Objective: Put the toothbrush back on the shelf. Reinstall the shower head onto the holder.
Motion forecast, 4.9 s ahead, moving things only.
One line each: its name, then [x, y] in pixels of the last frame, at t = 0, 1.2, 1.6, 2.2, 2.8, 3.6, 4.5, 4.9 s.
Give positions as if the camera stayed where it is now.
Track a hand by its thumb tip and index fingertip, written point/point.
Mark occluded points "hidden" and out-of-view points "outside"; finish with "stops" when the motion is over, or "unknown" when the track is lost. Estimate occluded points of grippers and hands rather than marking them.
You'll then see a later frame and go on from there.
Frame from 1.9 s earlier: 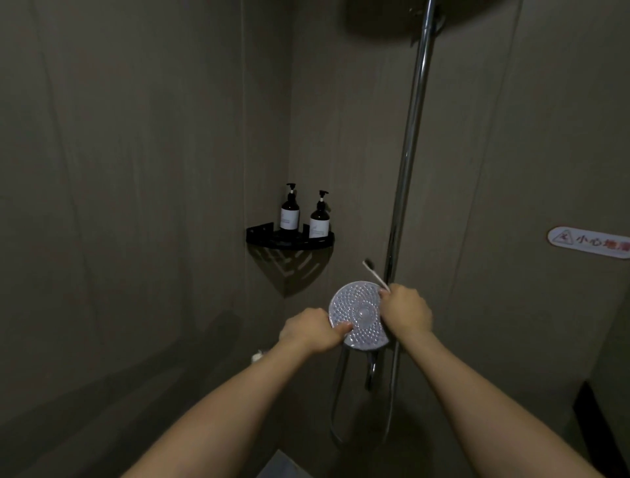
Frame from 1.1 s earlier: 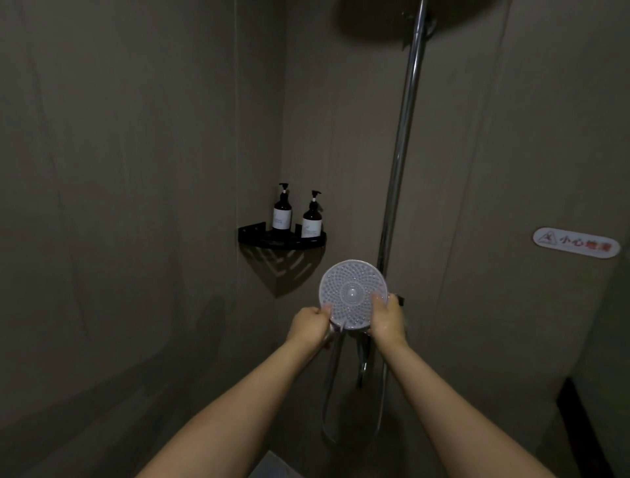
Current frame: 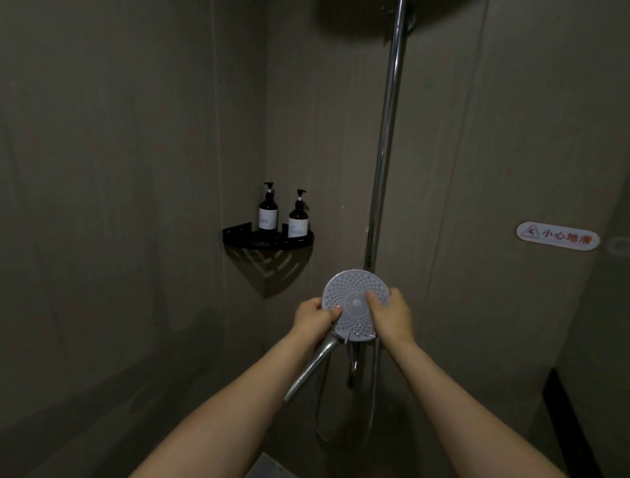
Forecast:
round chrome handheld shower head: [355, 305] [289, 282] [274, 283] [190, 243] [164, 224] [183, 230] [212, 238] [255, 260]
white toothbrush with dark bristles: hidden [340, 320] [383, 354] [228, 333] [257, 226] [254, 233] hidden hidden
left hand: [338, 310]/[337, 307] [317, 305]/[318, 299] [310, 307]/[310, 299] [214, 274]/[218, 267] [174, 256]/[179, 250] [191, 257]/[196, 249] [221, 272]/[225, 265] [261, 295]/[267, 288]
right hand: [370, 287]/[374, 297] [345, 333]/[336, 342] [387, 369]/[379, 369] [241, 349]/[231, 353] [268, 242]/[274, 241] [269, 235]/[274, 238] [262, 274]/[259, 273] [332, 372]/[332, 375]

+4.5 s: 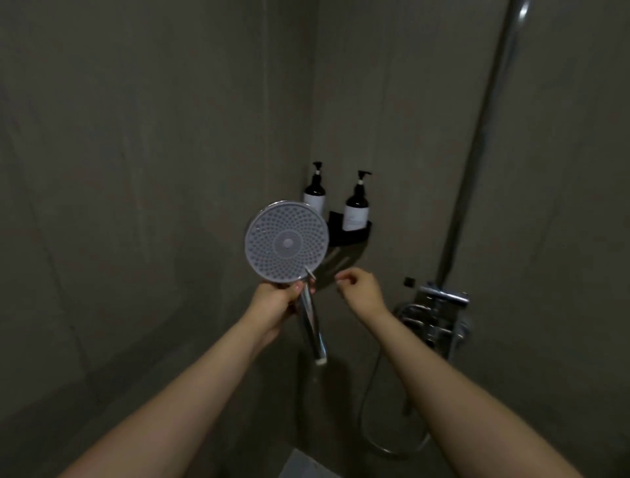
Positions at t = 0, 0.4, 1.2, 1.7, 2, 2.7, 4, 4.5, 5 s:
round chrome handheld shower head: [287, 242] [353, 272] [366, 288] [386, 293] [387, 292] [386, 291] [376, 229] [292, 153] [107, 115]
flexible metal shower hose: [399, 453] [399, 453] [399, 453] [399, 453] [474, 411] [471, 405] [505, 398] [476, 388] [398, 430]
left hand: [302, 287]/[310, 279] [364, 318]/[374, 310] [389, 327]/[391, 314] [409, 330]/[412, 318] [408, 328]/[416, 319] [409, 328]/[416, 318] [398, 268]/[409, 262] [320, 199]/[340, 208] [180, 187]/[202, 206]
right hand: [342, 284]/[335, 281] [440, 404]/[445, 411] [422, 361]/[411, 359] [428, 357]/[424, 361] [458, 327]/[467, 332] [459, 315]/[458, 311] [460, 256]/[458, 252] [404, 272]/[404, 284] [309, 311]/[324, 345]

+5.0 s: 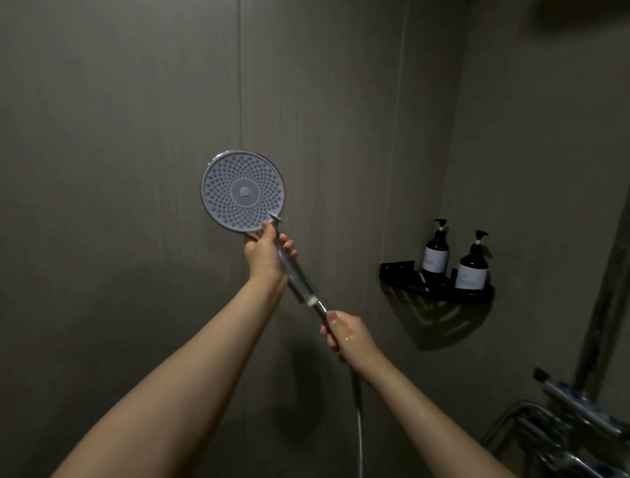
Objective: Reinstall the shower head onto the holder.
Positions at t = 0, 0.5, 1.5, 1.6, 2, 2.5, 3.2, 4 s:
round chrome handheld shower head: [244, 192] [230, 207] [241, 222] [239, 222] [246, 225] [249, 234] [244, 242] [278, 244]
flexible metal shower hose: [359, 429] [345, 420] [355, 442] [356, 440] outside [368, 475] [364, 473] outside
left hand: [268, 221]/[272, 230] [257, 233]/[263, 241] [266, 247]/[272, 257] [266, 246]/[274, 256] [272, 248]/[280, 259] [276, 258]/[282, 268] [270, 266]/[277, 274] [301, 269]/[308, 280]
right hand: [328, 311]/[323, 333] [313, 312]/[306, 332] [312, 322]/[317, 328] [310, 331]/[318, 331] [328, 314]/[320, 336] [318, 330]/[323, 347] [309, 343]/[320, 343] [343, 342]/[344, 370]

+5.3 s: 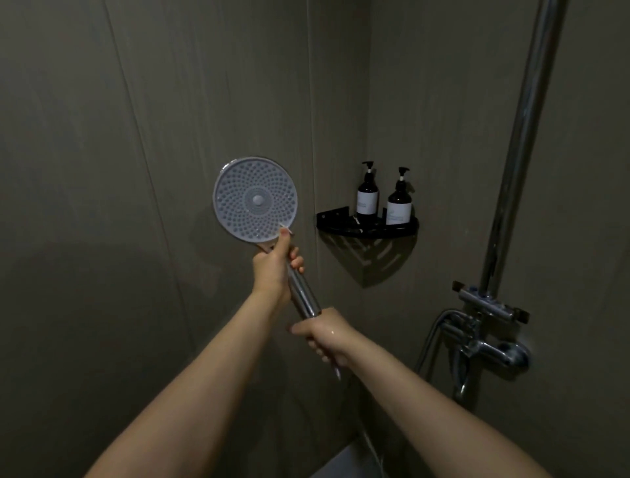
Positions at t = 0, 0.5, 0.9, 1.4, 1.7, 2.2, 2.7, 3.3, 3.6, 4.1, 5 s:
round chrome handheld shower head: [257, 200] [286, 202] [308, 209] [309, 214] [339, 212] [348, 224] [368, 233] [361, 235] [364, 228] [371, 229] [367, 234]
flexible metal shower hose: [365, 434] [373, 436] [401, 438] [401, 435] [405, 440] [426, 440] [419, 434] [412, 398] [417, 390] [426, 393] [424, 392]
left hand: [284, 225]/[290, 240] [312, 227]/[317, 248] [335, 233]/[336, 254] [338, 237]/[343, 253] [364, 241]/[360, 259] [374, 249]/[377, 269] [392, 260]/[388, 282] [381, 262]/[380, 280] [388, 255]/[384, 273] [393, 255]/[391, 272] [388, 259]/[388, 275]
right hand: [287, 328]/[297, 333] [312, 342]/[325, 340] [338, 331]/[348, 327] [345, 324]/[356, 321] [343, 334]/[360, 343] [368, 345]/[387, 348] [419, 335]/[420, 346] [476, 328]/[466, 326] [468, 327]/[468, 322] [467, 326]/[467, 324] [467, 321]/[463, 321]

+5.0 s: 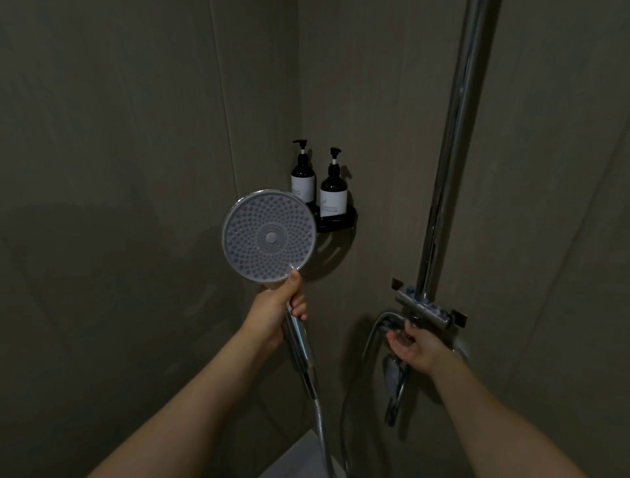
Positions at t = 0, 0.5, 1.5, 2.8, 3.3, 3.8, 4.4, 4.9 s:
round chrome handheld shower head: [270, 238] [271, 238] [229, 246] [266, 285] [269, 296] [260, 294] [268, 298] [267, 299]
flexible metal shower hose: [326, 448] [325, 444] [285, 440] outside outside outside outside outside
left hand: [297, 268]/[294, 291] [298, 270]/[295, 291] [260, 276]/[254, 301] [290, 333]/[285, 323] [283, 357]/[279, 342] [269, 355]/[265, 347] [275, 357]/[272, 347] [274, 357]/[271, 349]
right hand: [403, 326]/[398, 328] [403, 332]/[401, 329] [396, 332]/[404, 343] [301, 405]/[304, 406] [396, 391]/[394, 391] [395, 379]/[397, 386] stops

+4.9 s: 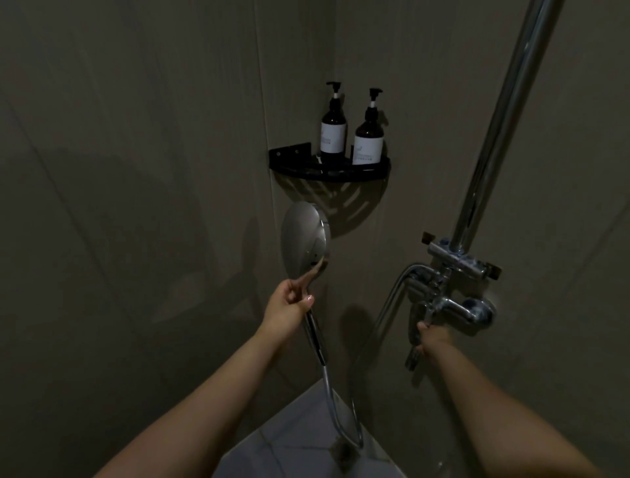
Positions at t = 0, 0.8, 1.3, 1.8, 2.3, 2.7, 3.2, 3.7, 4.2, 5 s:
round chrome handheld shower head: [305, 241] [308, 246] [301, 248] [290, 250] [287, 250] [286, 249] [296, 246] [314, 238] [396, 209] [438, 210]
flexible metal shower hose: [345, 435] [346, 436] [344, 443] [337, 447] [333, 446] [334, 443] [342, 437] [342, 451] [359, 426] [403, 403]
chrome faucet lever: [416, 347] [417, 347] [417, 348] [418, 346] [417, 347] [416, 346] [418, 345] [431, 361] stops
left hand: [311, 297]/[310, 288] [314, 301]/[311, 292] [306, 302]/[306, 294] [297, 306]/[296, 296] [294, 305]/[293, 297] [292, 303]/[291, 295] [302, 299]/[302, 292] [309, 294]/[317, 279] [375, 261]/[386, 253] [417, 206]/[411, 206]
right hand: [417, 325]/[420, 334] [420, 326]/[419, 333] [422, 325]/[419, 331] [424, 326]/[422, 332] [420, 333]/[419, 337] [419, 337]/[423, 347] [421, 337]/[422, 347] [371, 319]/[371, 329] [391, 226]/[400, 200] [451, 208]/[464, 188]

